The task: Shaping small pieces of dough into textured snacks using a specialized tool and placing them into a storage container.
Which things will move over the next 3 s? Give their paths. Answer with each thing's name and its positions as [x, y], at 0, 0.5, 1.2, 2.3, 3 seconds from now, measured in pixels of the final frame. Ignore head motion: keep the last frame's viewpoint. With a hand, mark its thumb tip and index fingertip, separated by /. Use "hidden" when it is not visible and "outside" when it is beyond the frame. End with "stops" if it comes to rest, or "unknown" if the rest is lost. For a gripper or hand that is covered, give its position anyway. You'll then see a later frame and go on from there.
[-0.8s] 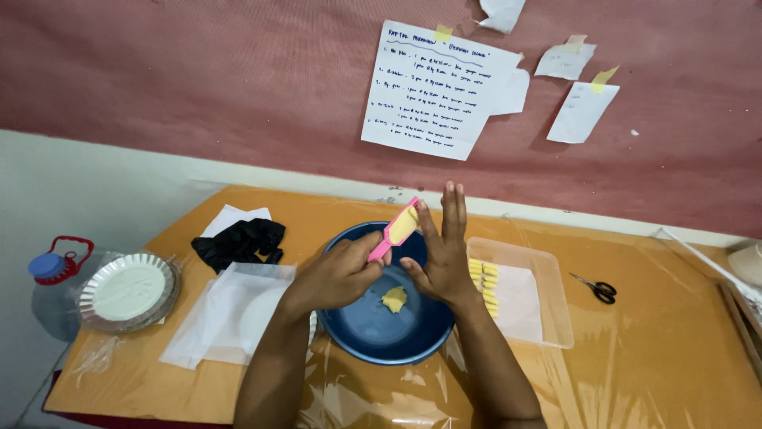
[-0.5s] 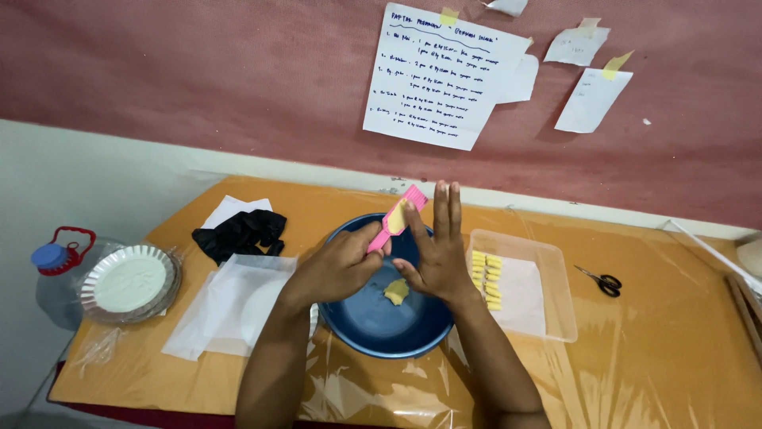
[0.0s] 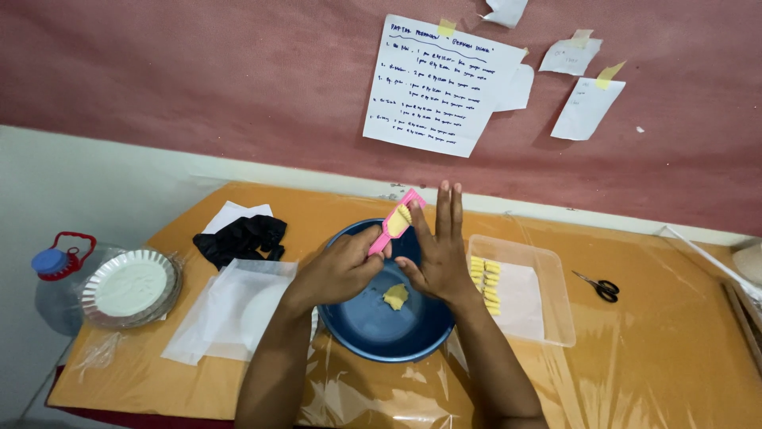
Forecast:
small yellow dough piece: [399, 220] [391, 220] [391, 231] [496, 305] [489, 309]
right hand: [394, 257]/[411, 198] [385, 273]/[392, 217] [392, 247]/[387, 236] [505, 312]/[497, 299] [495, 318]/[487, 316]

